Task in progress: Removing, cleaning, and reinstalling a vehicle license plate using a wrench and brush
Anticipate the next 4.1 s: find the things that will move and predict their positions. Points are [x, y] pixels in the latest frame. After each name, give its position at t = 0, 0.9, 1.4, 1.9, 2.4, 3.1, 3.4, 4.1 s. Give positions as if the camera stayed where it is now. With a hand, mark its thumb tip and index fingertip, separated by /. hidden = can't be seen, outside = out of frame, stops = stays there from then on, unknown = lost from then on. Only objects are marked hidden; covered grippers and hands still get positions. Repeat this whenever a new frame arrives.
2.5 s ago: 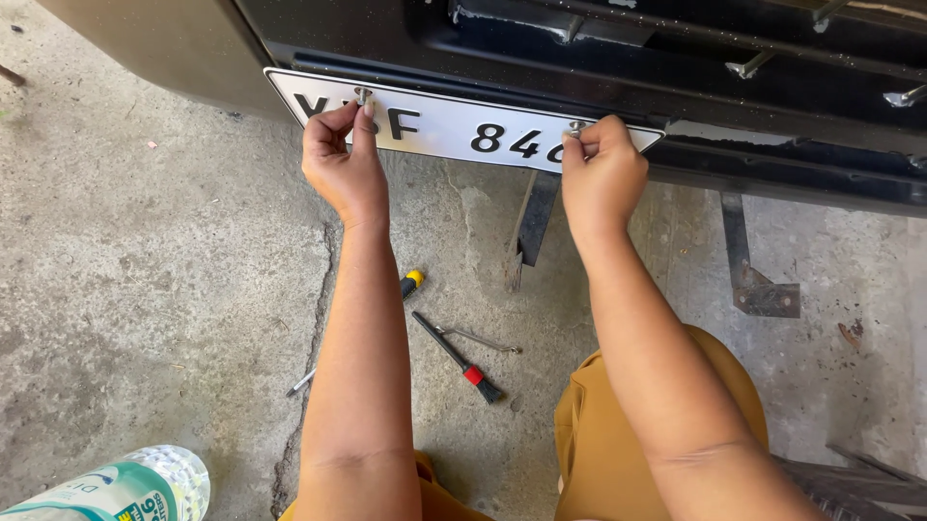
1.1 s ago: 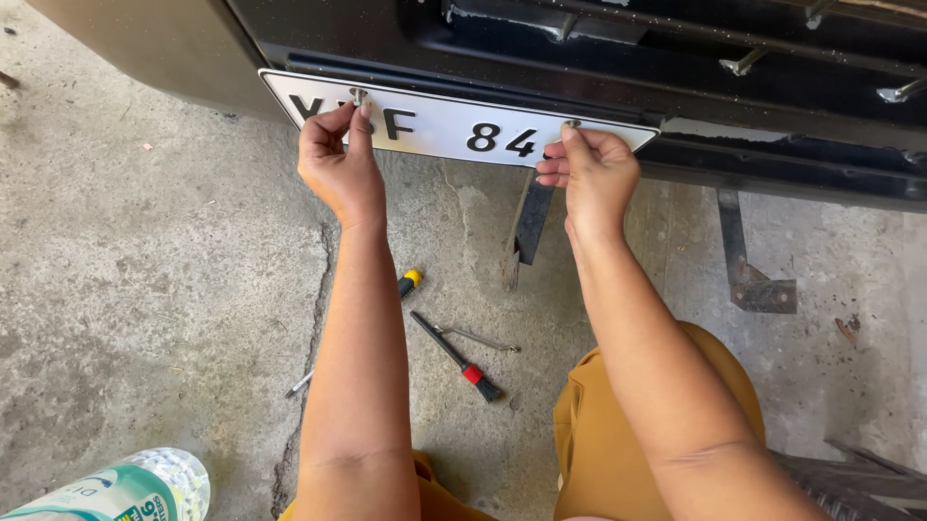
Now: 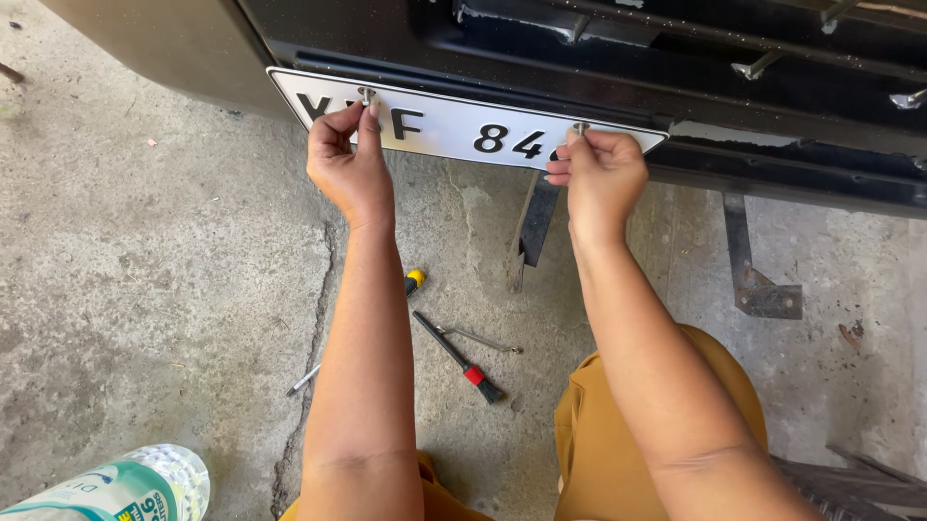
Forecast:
right hand: [576, 133]/[583, 137] [580, 127]/[575, 139] [587, 127]/[566, 136] [574, 138]/[584, 140] [589, 131]/[562, 145] [576, 133]/[571, 144] [578, 133]/[561, 152] [563, 131]/[571, 145]

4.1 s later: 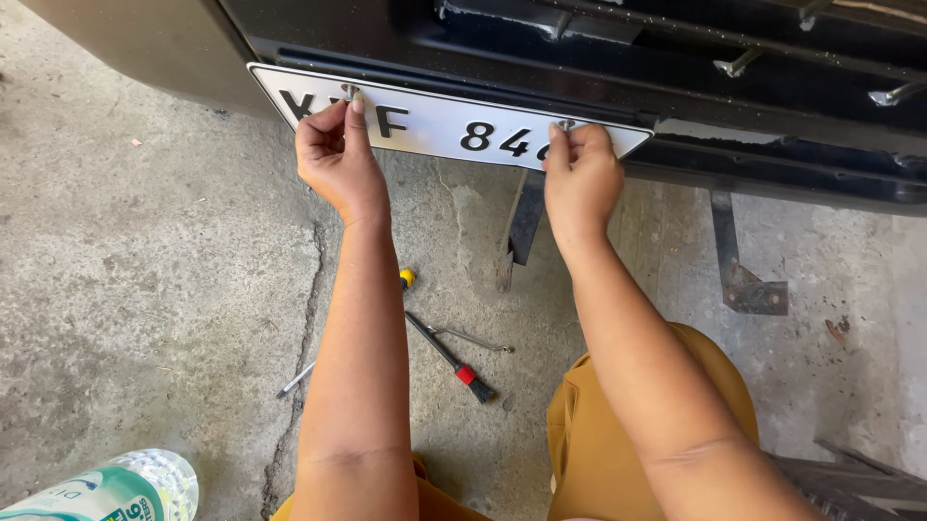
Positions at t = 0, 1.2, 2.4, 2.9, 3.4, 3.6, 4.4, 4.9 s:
right hand: [553, 129]/[561, 143] [572, 128]/[545, 150] [573, 128]/[550, 137] [571, 127]/[556, 152] [566, 139]/[555, 146] [564, 128]/[560, 148] [562, 123]/[543, 144] [555, 131]/[562, 146]

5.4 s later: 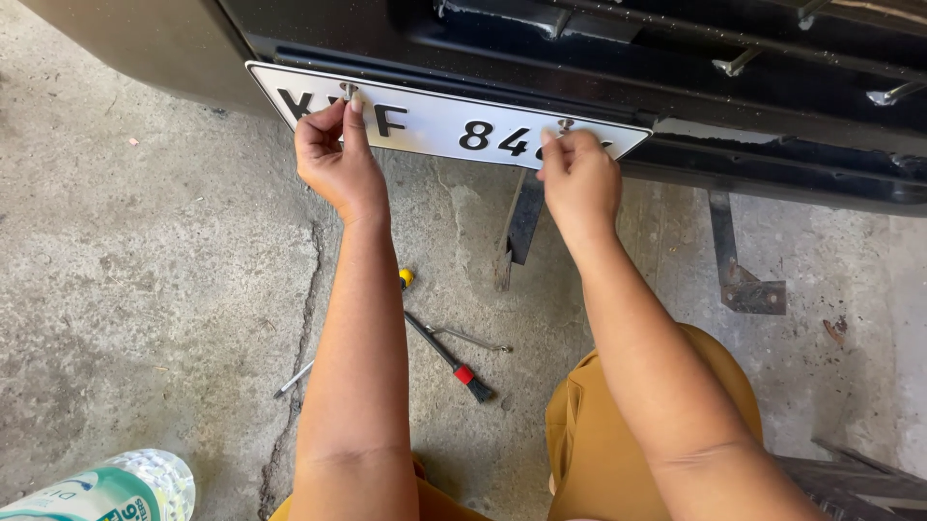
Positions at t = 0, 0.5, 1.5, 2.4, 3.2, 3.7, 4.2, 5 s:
right hand: [547, 132]/[552, 155] [563, 125]/[554, 149] [561, 128]/[557, 154] [561, 134]/[572, 149] [561, 123]/[547, 150] [561, 128]/[565, 149] [559, 132]/[569, 143] [562, 130]/[561, 148]

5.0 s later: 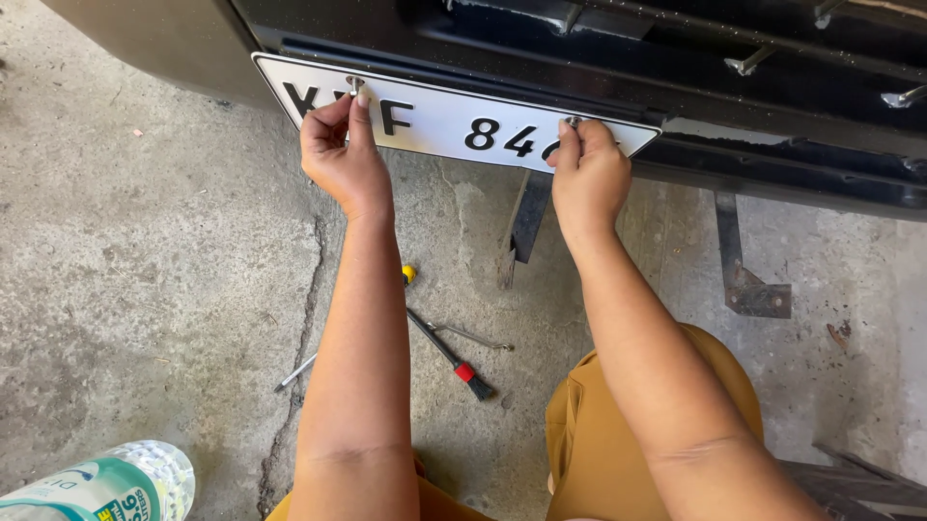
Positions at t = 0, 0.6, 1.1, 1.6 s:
right hand: [567, 126]/[565, 144] [566, 128]/[569, 143] [568, 119]/[547, 136] [566, 120]/[548, 138]

